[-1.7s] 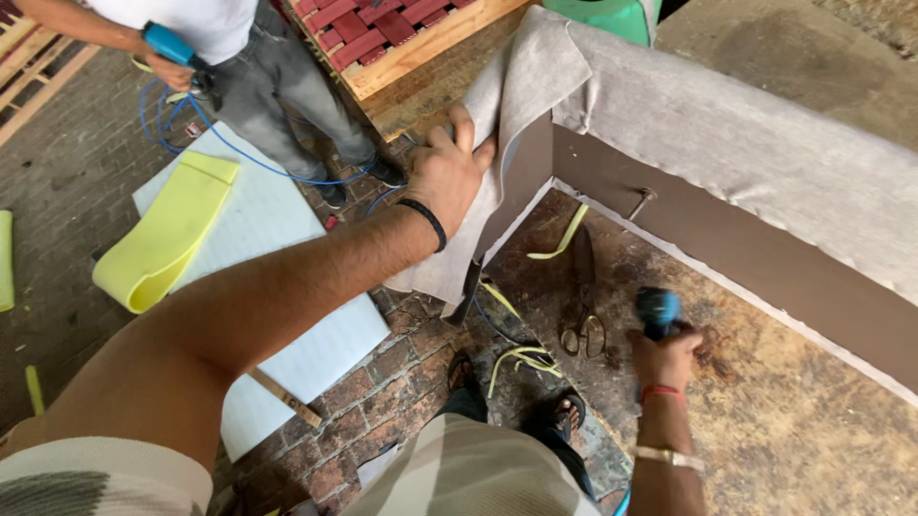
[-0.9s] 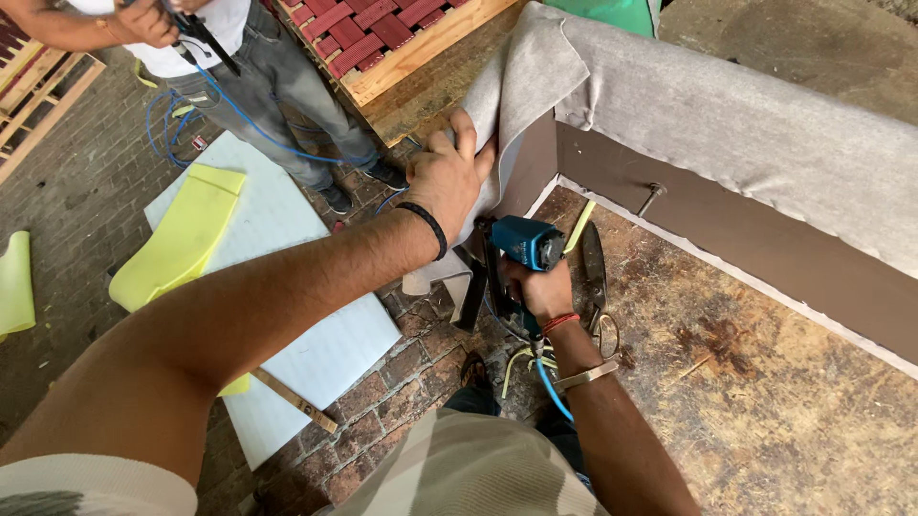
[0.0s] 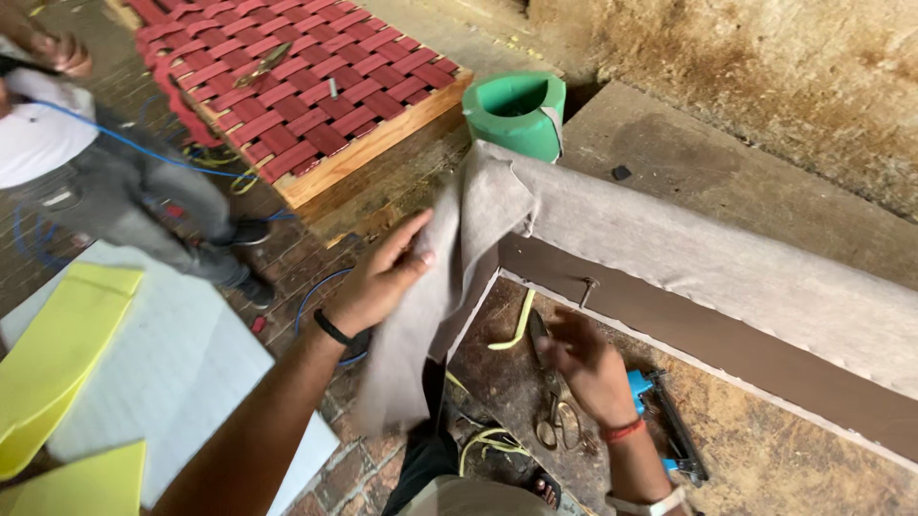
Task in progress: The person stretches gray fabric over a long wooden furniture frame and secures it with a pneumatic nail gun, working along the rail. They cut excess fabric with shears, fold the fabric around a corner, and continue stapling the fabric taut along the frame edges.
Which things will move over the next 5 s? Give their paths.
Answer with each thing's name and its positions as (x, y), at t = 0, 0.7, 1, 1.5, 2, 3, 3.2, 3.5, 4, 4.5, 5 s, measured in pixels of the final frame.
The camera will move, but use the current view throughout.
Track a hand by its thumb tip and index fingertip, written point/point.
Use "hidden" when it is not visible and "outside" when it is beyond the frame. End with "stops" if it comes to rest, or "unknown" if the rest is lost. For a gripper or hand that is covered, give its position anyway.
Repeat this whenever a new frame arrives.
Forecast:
gray upholstery fabric: (445, 272) (467, 282) (462, 290) (486, 306) (464, 296) (468, 295) (474, 298) (476, 303) (473, 300) (479, 293) (456, 304)
left hand: (432, 260)/(427, 212) (503, 208)/(511, 210) (529, 211)/(523, 210) (545, 212)/(540, 213) (503, 228)/(512, 218) (546, 216)/(542, 214) (545, 207)/(554, 185) (553, 206)/(558, 210) (506, 186)/(548, 195) (502, 199)/(518, 199) (485, 207)/(498, 211)
right hand: (548, 350)/(558, 317) (498, 255)/(502, 233) (481, 250)/(527, 233) (558, 255)/(548, 258) (504, 253)/(525, 255) (516, 241)/(540, 247) (540, 261)/(544, 266) (552, 269)/(544, 269) (535, 267)/(525, 279) (543, 272)/(537, 276) (472, 295)/(480, 286)

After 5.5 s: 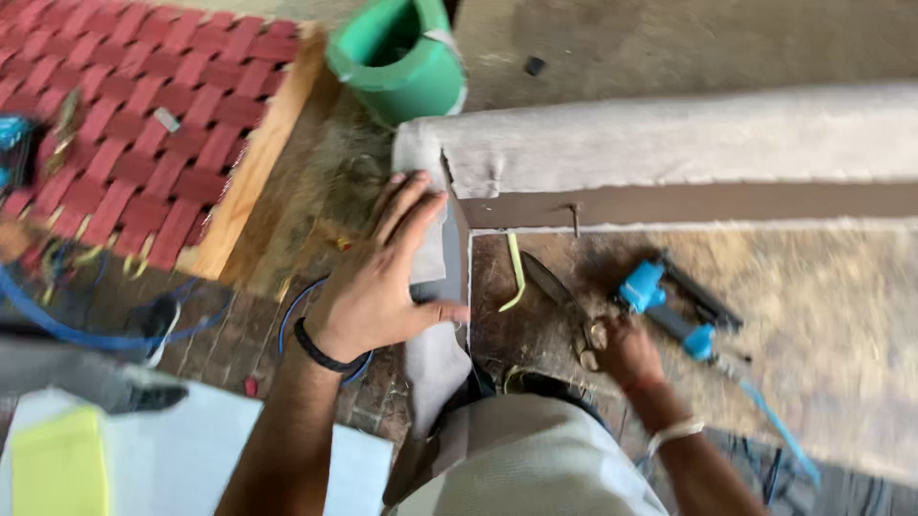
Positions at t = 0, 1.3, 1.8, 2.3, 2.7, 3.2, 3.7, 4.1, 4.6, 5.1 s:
large brass-handled shears: (571, 308) (541, 205) (554, 198) (493, 330) (444, 372) (388, 287) (392, 220) (549, 222) (525, 168) (486, 153)
gray upholstery fabric: (435, 265) (420, 265) (419, 266) (396, 241) (397, 247) (398, 208) (380, 204) (419, 251) stops
left hand: (461, 301)/(436, 200) (396, 184)/(401, 182) (386, 201)/(391, 194) (335, 172)/(307, 153) (349, 151)/(319, 133) (367, 170)/(346, 169) (341, 176)/(325, 179) (404, 178)/(393, 144) (404, 107)/(399, 102) (399, 93)/(389, 95)
right hand: (596, 347)/(601, 320) (605, 216)/(621, 254) (591, 241)/(636, 249) (549, 343)/(544, 388) (483, 402)/(465, 443) (411, 316)/(407, 369) (402, 244)/(415, 284) (537, 279)/(566, 281) (549, 213)/(574, 191) (515, 195)/(538, 171)

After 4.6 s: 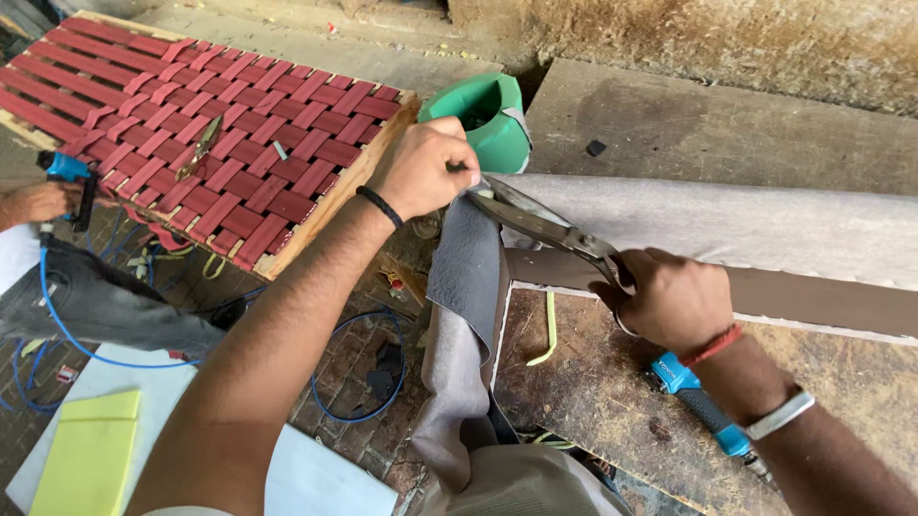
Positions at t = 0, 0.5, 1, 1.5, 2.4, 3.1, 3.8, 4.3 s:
large brass-handled shears: (577, 241) (543, 223) (600, 365) hidden hidden (576, 334) stops
gray upholstery fabric: (465, 294) (470, 294) (470, 294) (477, 290) (487, 331) (496, 322) (500, 323) (487, 297)
left hand: (479, 177)/(475, 173) (477, 165)/(469, 166) (446, 209)/(452, 191) (487, 195)/(488, 179) (527, 220)/(521, 219) (497, 231)/(518, 225) (496, 216)/(529, 200) (483, 213)/(500, 211)
right hand: (595, 284)/(621, 268) (564, 263)/(589, 245) (602, 408)/(631, 413) (485, 309)/(536, 233) (496, 258)/(533, 250) (543, 245)/(530, 251) (545, 276)/(531, 283) (536, 246)/(525, 256)

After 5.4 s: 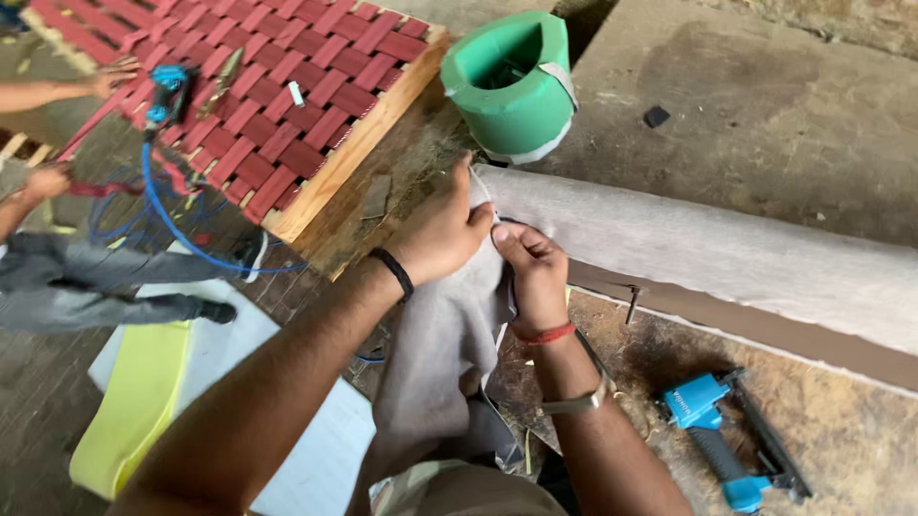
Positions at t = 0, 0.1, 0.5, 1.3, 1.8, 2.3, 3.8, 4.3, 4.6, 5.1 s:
blue pneumatic nail gun: (724, 434) (724, 434) (724, 434) (724, 434) (707, 408) (564, 268) (676, 403) stops
gray upholstery fabric: (448, 322) (444, 325) (434, 308) (439, 319) (448, 324) (432, 332) (437, 332) (441, 320) (444, 325) (406, 282)
left hand: (488, 207)/(459, 151) (485, 200)/(456, 140) (469, 195)/(443, 140) (472, 203)/(438, 157) (482, 199)/(440, 134) (466, 201)/(436, 133) (489, 198)/(441, 141) (483, 197)/(436, 142) (454, 264)/(450, 193) (474, 295)/(471, 239)
right hand: (502, 235)/(494, 233) (512, 254)/(512, 232) (511, 238)/(497, 230) (636, 384)/(648, 380) (678, 411)/(728, 389) (548, 289)/(541, 269) (489, 232)/(477, 232) (500, 220)/(488, 217) (488, 220)/(486, 216) (480, 211)/(478, 225)

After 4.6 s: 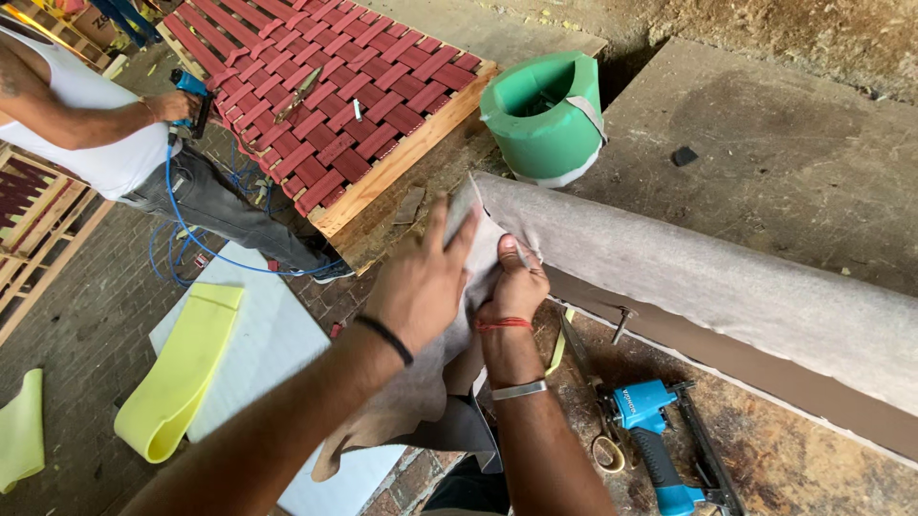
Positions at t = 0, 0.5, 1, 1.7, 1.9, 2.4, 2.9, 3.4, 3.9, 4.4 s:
blue pneumatic nail gun: (663, 437) (663, 437) (663, 437) (668, 423) (669, 411) (544, 270) (547, 290) (555, 310) (697, 434) (696, 482)
gray upholstery fabric: (452, 330) (425, 285) (438, 282) (444, 294) (447, 292) (449, 293) (442, 292) (441, 295) (436, 293) (451, 323)
left hand: (465, 271)/(468, 205) (484, 305)/(488, 253) (502, 293)/(507, 244) (507, 310)/(509, 260) (510, 310)/(513, 260) (515, 317)/(508, 288) (514, 326)/(507, 292) (513, 334)/(506, 294) (525, 423)/(540, 348) (439, 276)/(485, 240)
right hand: (507, 238)/(506, 234) (502, 229)/(498, 242) (516, 220)/(518, 240) (634, 432)/(690, 421) (646, 427)/(699, 415) (555, 289)/(551, 264) (550, 306)/(551, 286) (554, 330)/(557, 325) (675, 438)/(690, 412) (552, 266)/(552, 264)

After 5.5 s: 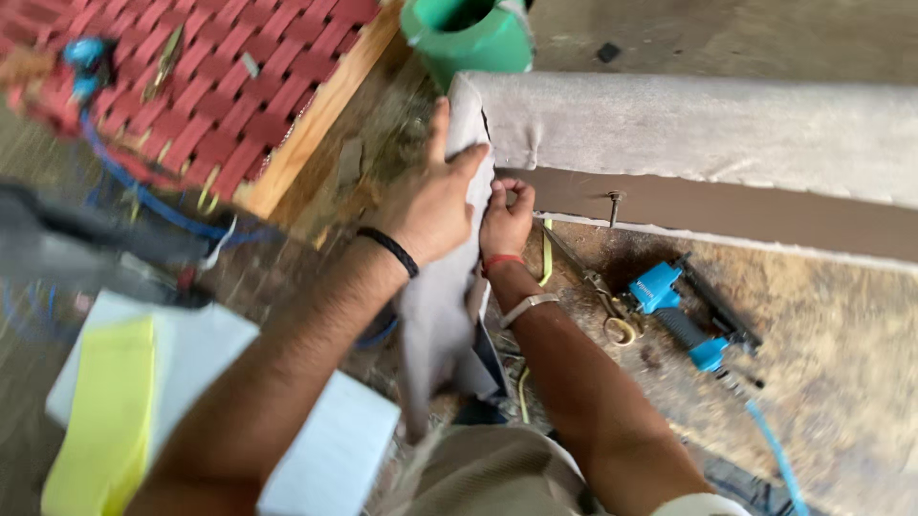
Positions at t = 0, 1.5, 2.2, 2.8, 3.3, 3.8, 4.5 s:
blue pneumatic nail gun: (686, 312) (652, 276) (526, 241) (523, 265) (514, 283) (516, 288) (535, 196)
gray upholstery fabric: (445, 280) (414, 230) (419, 230) (416, 223) (418, 227) (417, 224) (435, 171)
left hand: (462, 204)/(485, 145) (475, 275)/(464, 228) (482, 285)/(468, 245) (473, 325)/(464, 284) (451, 340)/(436, 297) (448, 346)/(439, 310) (477, 269)/(474, 237)
right hand: (499, 178)/(504, 181) (642, 299)/(694, 268) (513, 254)/(508, 240) (509, 275)/(506, 264) (501, 294)/(500, 264) (505, 299)/(498, 280) (522, 206)/(521, 205)

